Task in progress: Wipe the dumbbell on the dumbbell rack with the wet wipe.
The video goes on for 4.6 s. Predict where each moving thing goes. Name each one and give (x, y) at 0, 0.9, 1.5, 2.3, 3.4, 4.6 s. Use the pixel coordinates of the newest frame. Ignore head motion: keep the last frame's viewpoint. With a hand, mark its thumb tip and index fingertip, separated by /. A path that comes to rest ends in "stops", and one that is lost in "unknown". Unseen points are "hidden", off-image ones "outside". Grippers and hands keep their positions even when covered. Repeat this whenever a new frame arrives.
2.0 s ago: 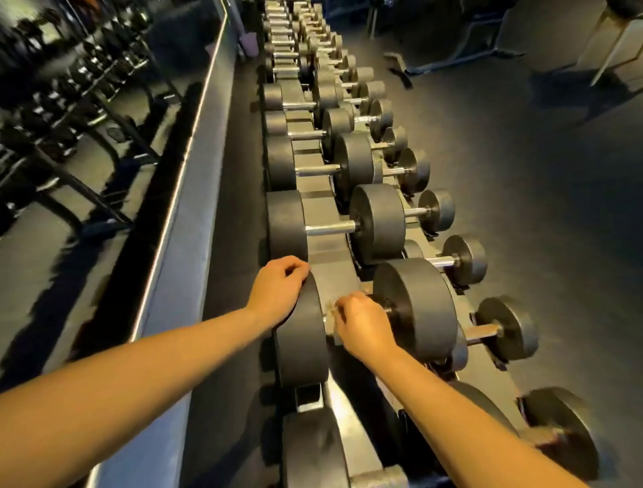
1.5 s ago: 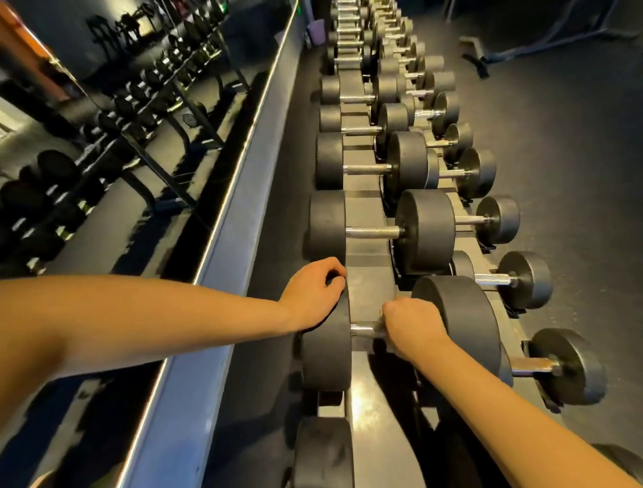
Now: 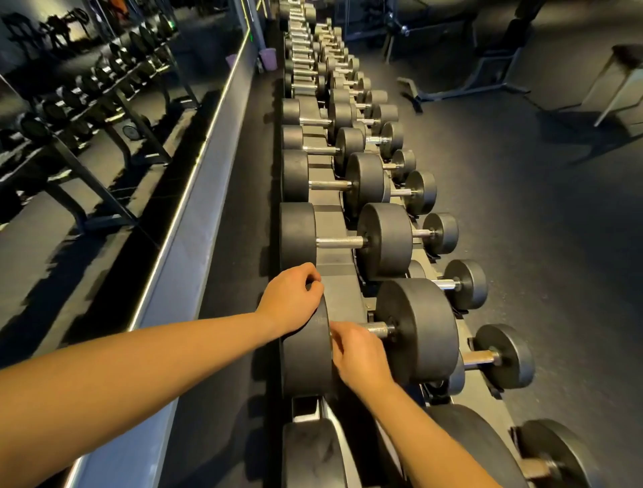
crumpled wet wipe: hidden (344, 345) (377, 340) (353, 319) (356, 363) (389, 330)
right hand: (329, 337)/(326, 335) (350, 339)/(349, 327) (378, 341)/(374, 338) (359, 319)/(361, 306) (373, 368)/(376, 365) (385, 327)/(381, 335)

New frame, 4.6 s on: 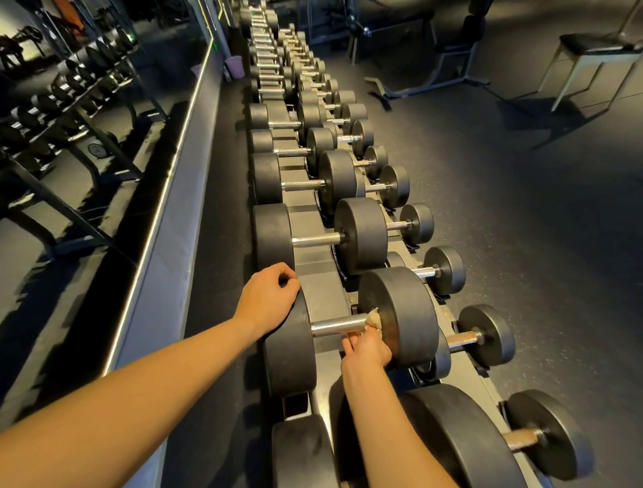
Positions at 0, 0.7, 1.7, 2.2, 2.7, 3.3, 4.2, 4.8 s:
crumpled wet wipe: (372, 321) (367, 317) (331, 309) hidden hidden hidden (327, 297) (314, 270)
left hand: (296, 277)/(299, 279) (294, 278)/(298, 280) (295, 276)/(298, 279) (294, 276)/(298, 280) (300, 281)/(297, 287) (309, 288)/(303, 298) (312, 232)/(318, 229) (296, 204)/(290, 212)
right hand: (367, 318)/(365, 326) (365, 315)/(355, 329) (337, 335)/(333, 322) (353, 334)/(350, 313) (324, 346)/(319, 329) (332, 344)/(331, 344) (337, 280)/(336, 290) (294, 231)/(286, 232)

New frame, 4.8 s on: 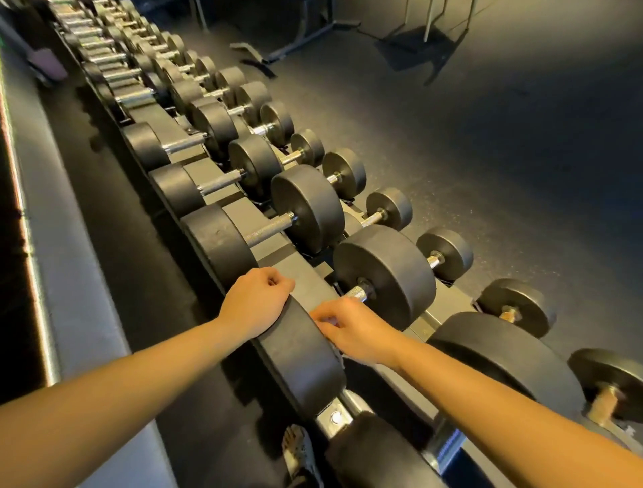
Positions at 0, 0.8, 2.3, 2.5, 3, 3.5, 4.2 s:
crumpled wet wipe: (369, 366) (315, 319) (328, 317) (329, 314) (349, 305) (368, 296) (358, 291)
right hand: (312, 322)/(299, 327) (314, 311)/(313, 296) (333, 309)/(333, 315) (336, 305)/(332, 305) (340, 301)/(342, 292) (364, 302)/(363, 302) (355, 293)/(354, 300)

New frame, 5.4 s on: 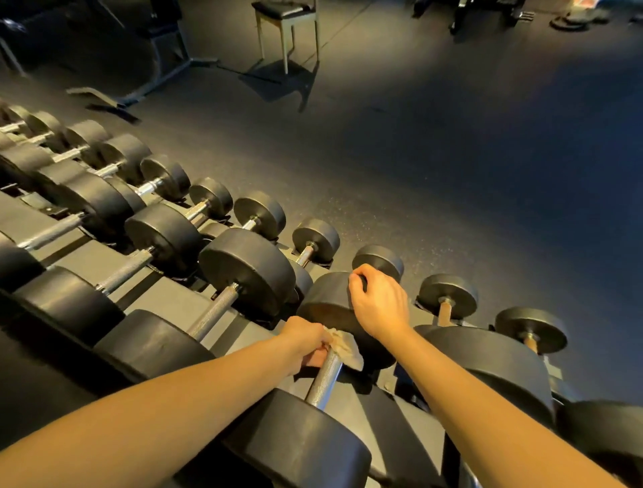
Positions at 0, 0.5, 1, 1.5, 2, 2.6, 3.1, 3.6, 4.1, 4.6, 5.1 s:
crumpled wet wipe: (345, 348) (343, 354) (329, 358) (332, 361) (335, 360) (331, 350) (332, 346) (332, 341) (334, 348) (321, 374) (311, 385)
left hand: (329, 339)/(326, 339) (343, 336)/(337, 341) (327, 347)/(333, 363) (343, 346)/(327, 338) (345, 345)/(329, 336) (339, 340)/(330, 335) (317, 334)/(308, 334) (336, 341)/(332, 338) (342, 352)/(330, 346) (331, 376)/(313, 376) (328, 393)/(318, 388)

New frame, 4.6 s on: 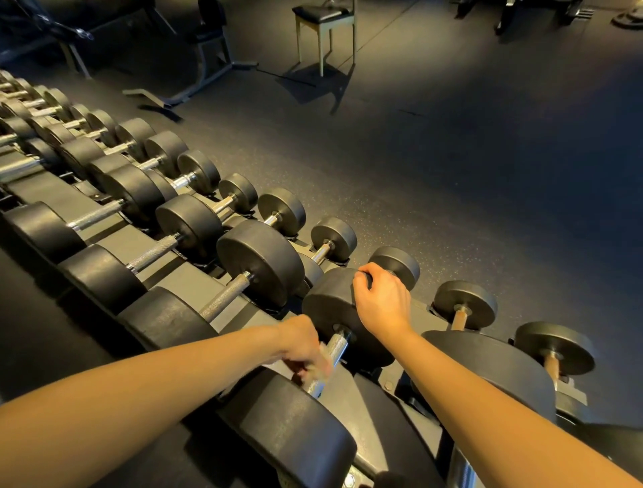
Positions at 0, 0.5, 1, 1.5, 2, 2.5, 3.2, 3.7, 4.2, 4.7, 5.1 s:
crumpled wet wipe: (320, 364) (309, 373) (334, 342) (263, 293) (217, 282) hidden hidden (203, 306) (215, 304) (225, 303) (234, 302)
left hand: (329, 368)/(312, 365) (323, 383)/(316, 378) (347, 328)/(334, 334) (277, 278)/(269, 286) (171, 269)/(173, 284) (162, 270)/(167, 292) (162, 276)/(170, 289) stops
right hand: (364, 270)/(358, 271) (363, 270)/(358, 271) (363, 271)/(357, 270) (261, 289)/(265, 271) (217, 278)/(215, 271) (199, 312)/(198, 317) (208, 308)/(203, 309) (197, 307)/(199, 306) (205, 319)/(204, 321) (213, 328)/(211, 327) (226, 307)/(222, 309)

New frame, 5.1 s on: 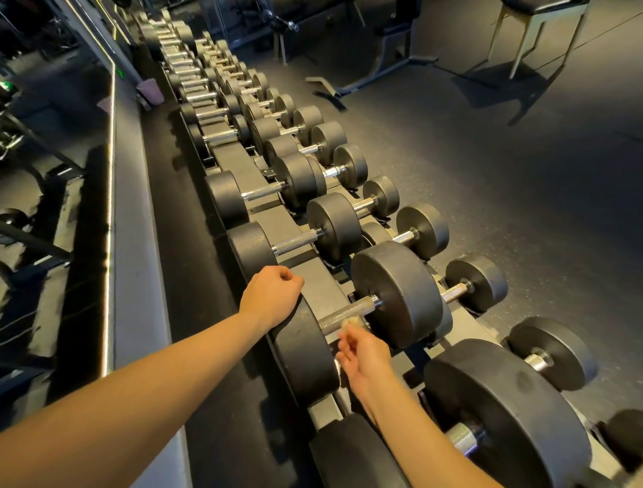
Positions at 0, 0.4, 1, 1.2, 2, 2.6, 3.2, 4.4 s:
crumpled wet wipe: (353, 324) (366, 311) (365, 318) (336, 339) (370, 298) (367, 301) (369, 315) (366, 304)
left hand: (298, 276)/(299, 291) (298, 276)/(298, 291) (298, 276)/(298, 292) (299, 276)/(299, 290) (337, 295)/(324, 300) (353, 290)/(355, 285) (383, 302)/(372, 309) (370, 296)/(365, 315)
right hand: (343, 326)/(339, 326) (370, 304)/(364, 311) (358, 316)/(359, 311) (336, 345)/(331, 337) (372, 303)/(377, 308) (381, 320)/(374, 324) (383, 317)/(367, 322) (421, 250)/(410, 263)

